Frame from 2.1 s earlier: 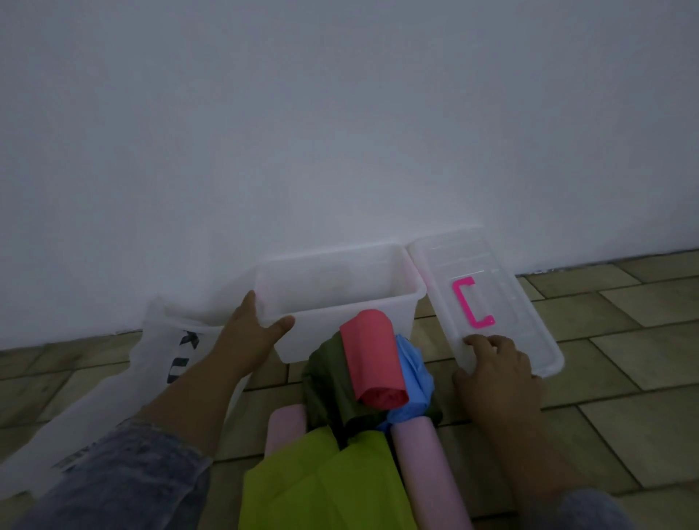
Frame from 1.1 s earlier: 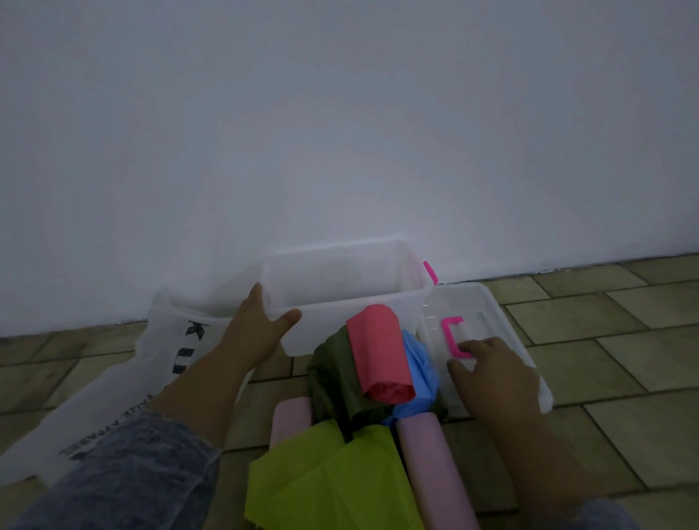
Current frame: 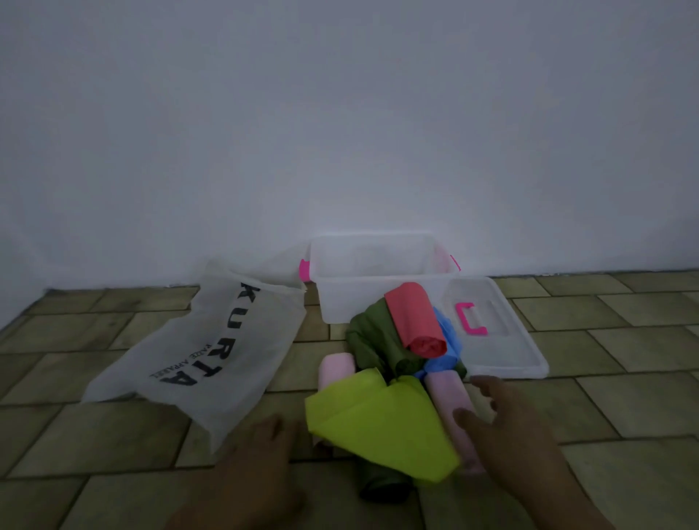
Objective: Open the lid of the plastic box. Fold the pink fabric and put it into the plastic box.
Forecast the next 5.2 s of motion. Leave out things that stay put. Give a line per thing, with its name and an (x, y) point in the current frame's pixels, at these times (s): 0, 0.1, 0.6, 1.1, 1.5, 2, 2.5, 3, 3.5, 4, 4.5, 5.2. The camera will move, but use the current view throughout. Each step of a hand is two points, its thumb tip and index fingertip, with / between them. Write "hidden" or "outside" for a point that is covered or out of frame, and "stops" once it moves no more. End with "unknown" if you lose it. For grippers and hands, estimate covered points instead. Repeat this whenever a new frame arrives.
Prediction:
light pink fabric: (335, 374) (335, 374) (335, 374) (335, 374) (336, 398) (335, 377) (328, 435) (307, 463) (301, 397) (302, 414) (306, 416) (303, 433)
yellow fabric: (381, 422) (381, 422) (385, 398) (409, 396) (439, 410) (432, 409) (422, 401) (423, 412) stops
white KURTA bag: (213, 348) (213, 348) (213, 348) (213, 348) (213, 348) (212, 332) (209, 346) stops
left hand: (307, 486)/(295, 407) (313, 496)/(300, 413) (310, 498)/(297, 418) (311, 500)/(297, 420) (309, 499)/(296, 421) (267, 395)/(243, 376) (303, 434)/(318, 392) (301, 420)/(295, 420) (316, 441)/(316, 419) (308, 401)/(312, 394) (303, 436)/(308, 400) (286, 452)/(297, 428)
right hand: (454, 410)/(465, 377) (422, 421)/(438, 375) (401, 436)/(409, 400) (387, 460)/(385, 400) (335, 438)/(338, 401) (332, 417)/(330, 388) (349, 424)/(342, 392) (319, 491)/(314, 462) (319, 477)/(307, 441) (329, 456)/(309, 424) (325, 444)/(309, 426) (309, 441)/(311, 432)

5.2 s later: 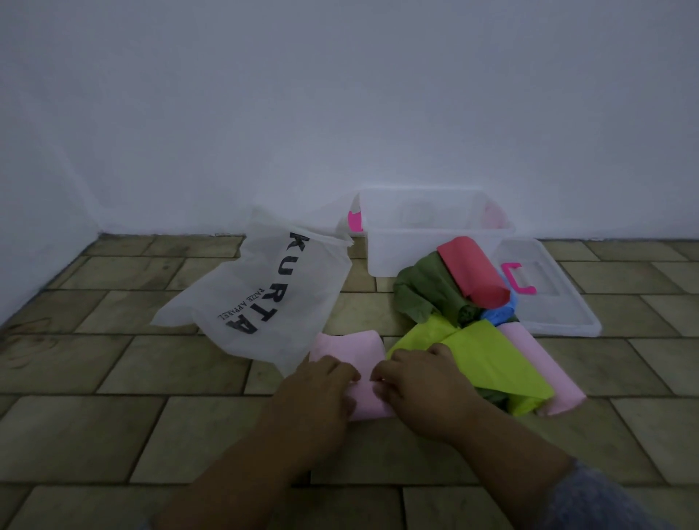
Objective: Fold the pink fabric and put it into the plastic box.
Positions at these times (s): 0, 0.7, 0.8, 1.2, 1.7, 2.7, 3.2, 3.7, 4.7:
light pink fabric: (358, 374) (352, 395) (353, 394) (358, 393) (374, 407) (415, 187) (377, 226) (383, 265) (383, 265)
yellow fabric: (481, 361) (481, 361) (481, 361) (481, 361) (481, 361) (481, 361) (481, 361) (481, 361) (464, 337)
left hand: (351, 386)/(359, 366) (344, 407)/(348, 383) (342, 396)/(347, 373) (343, 385)/(339, 347) (367, 365)/(340, 349) (371, 192)/(352, 182) (384, 220)/(357, 194) (386, 220)/(357, 194) (371, 402)/(372, 340)
right hand: (373, 377)/(371, 371) (373, 409)/(352, 383) (372, 433)/(354, 385) (371, 411)/(366, 388) (384, 415)/(377, 396) (422, 195)/(418, 186) (388, 226)/(387, 233) (391, 226)/(391, 228) (446, 387)/(449, 369)

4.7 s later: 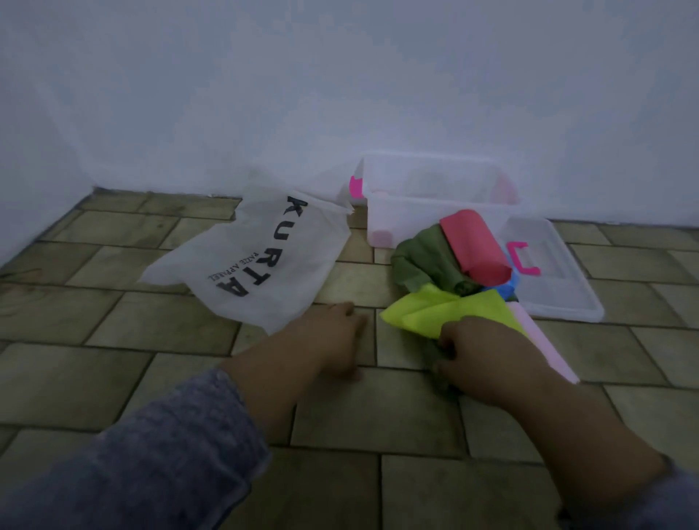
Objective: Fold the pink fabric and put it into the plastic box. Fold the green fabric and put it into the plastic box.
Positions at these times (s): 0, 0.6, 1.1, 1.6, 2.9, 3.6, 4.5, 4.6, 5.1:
dark green fabric: (439, 366) (439, 366) (391, 335) (379, 338) (375, 330) (369, 298) (365, 351) (363, 352) (349, 346)
yellow fabric: (459, 314) (447, 309) (475, 322) (484, 300) (503, 328) stops
left hand: (358, 372)/(365, 311) (359, 372)/(358, 311) (396, 355)/(379, 308) (345, 343)/(344, 312) (355, 295)/(343, 271) (361, 283)/(371, 277) (373, 327)/(366, 314) (374, 320)/(372, 297) (339, 311)/(346, 294)
right hand: (436, 361)/(441, 344) (445, 333)/(454, 304) (401, 351)/(402, 342) (474, 331)/(463, 314) (383, 347)/(395, 316) (374, 347)/(386, 306) (381, 369)/(385, 336) (369, 378)/(381, 348) (331, 380)/(362, 293)

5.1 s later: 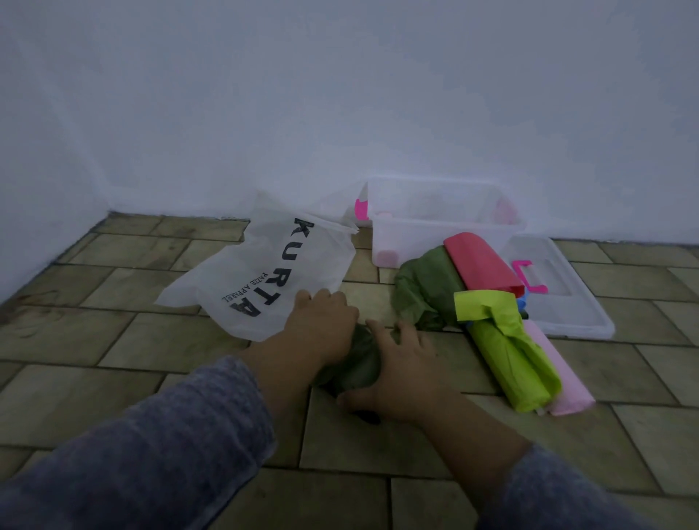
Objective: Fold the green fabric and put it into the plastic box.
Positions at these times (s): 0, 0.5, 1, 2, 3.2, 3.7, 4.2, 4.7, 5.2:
dark green fabric: (356, 366) (381, 351) (366, 351) (363, 363) (373, 358) (372, 360) (372, 370) (366, 358) (375, 364)
white KURTA bag: (269, 273) (269, 273) (291, 251) (268, 278) stops
left hand: (346, 331)/(352, 314) (386, 289)/(386, 289) (318, 283)/(319, 267) (373, 342)/(381, 327) (372, 348)/(384, 312) (371, 347)/(384, 312) (370, 347)/(385, 310) (377, 424)/(381, 369) (369, 396)/(380, 370)
right hand: (340, 400)/(369, 313) (358, 424)/(379, 358) (340, 414)/(369, 354) (336, 408)/(372, 344) (353, 422)/(382, 378) (351, 438)/(385, 383) (408, 406)/(393, 390) (386, 400)/(378, 379) (392, 393)/(402, 391)

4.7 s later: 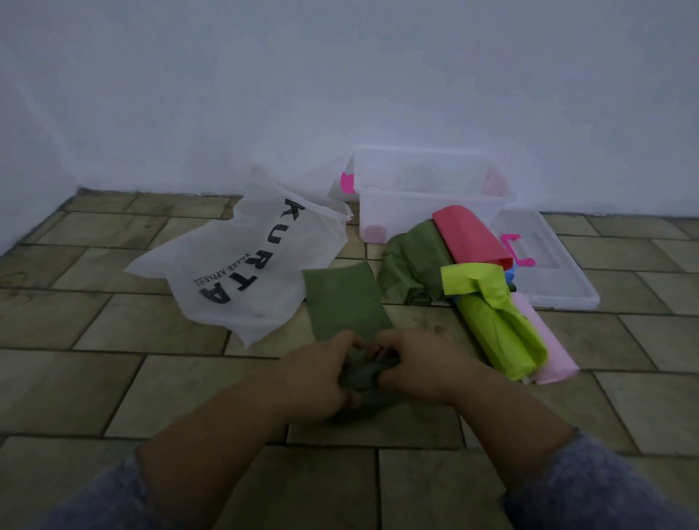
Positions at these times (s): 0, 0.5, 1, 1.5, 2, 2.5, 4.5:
dark green fabric: (353, 333) (363, 339) (360, 338) (364, 332) (364, 328) (365, 334) (393, 192)
left hand: (365, 398)/(369, 344) (357, 370)/(367, 345) (366, 376)/(360, 353) (364, 368)/(363, 320) (360, 361)/(361, 315) (356, 326)/(330, 296) (387, 181)/(364, 171)
right hand: (374, 374)/(365, 354) (380, 367)/(390, 365) (384, 353)/(389, 354) (382, 326)/(395, 343) (366, 345)/(376, 327) (370, 338)/(383, 325) (402, 203)/(400, 206)

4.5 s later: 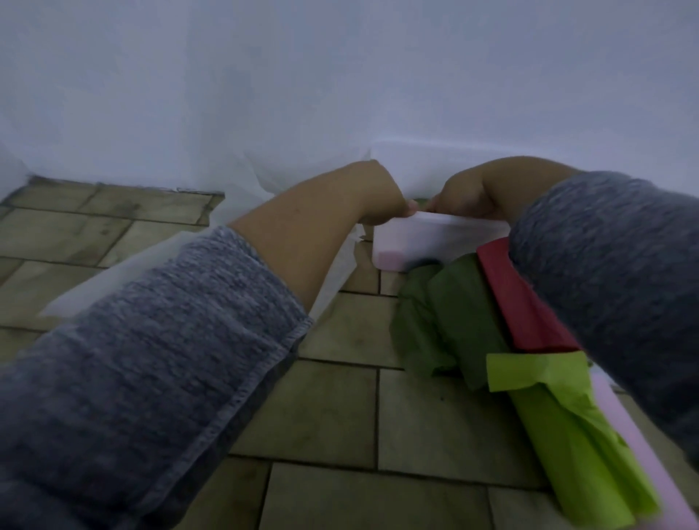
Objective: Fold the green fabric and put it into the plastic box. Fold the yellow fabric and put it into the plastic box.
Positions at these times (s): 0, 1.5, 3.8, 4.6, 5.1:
yellow fabric: (568, 432) (463, 503) (375, 400) (377, 414) (372, 434)
left hand: (416, 196)/(384, 177) outside/(437, 475) (362, 414)/(373, 395) (365, 509)/(378, 469) outside/(372, 466)
right hand: (433, 221)/(430, 223) outside/(458, 515) outside/(354, 464) outside/(371, 463) (411, 493)/(409, 457)

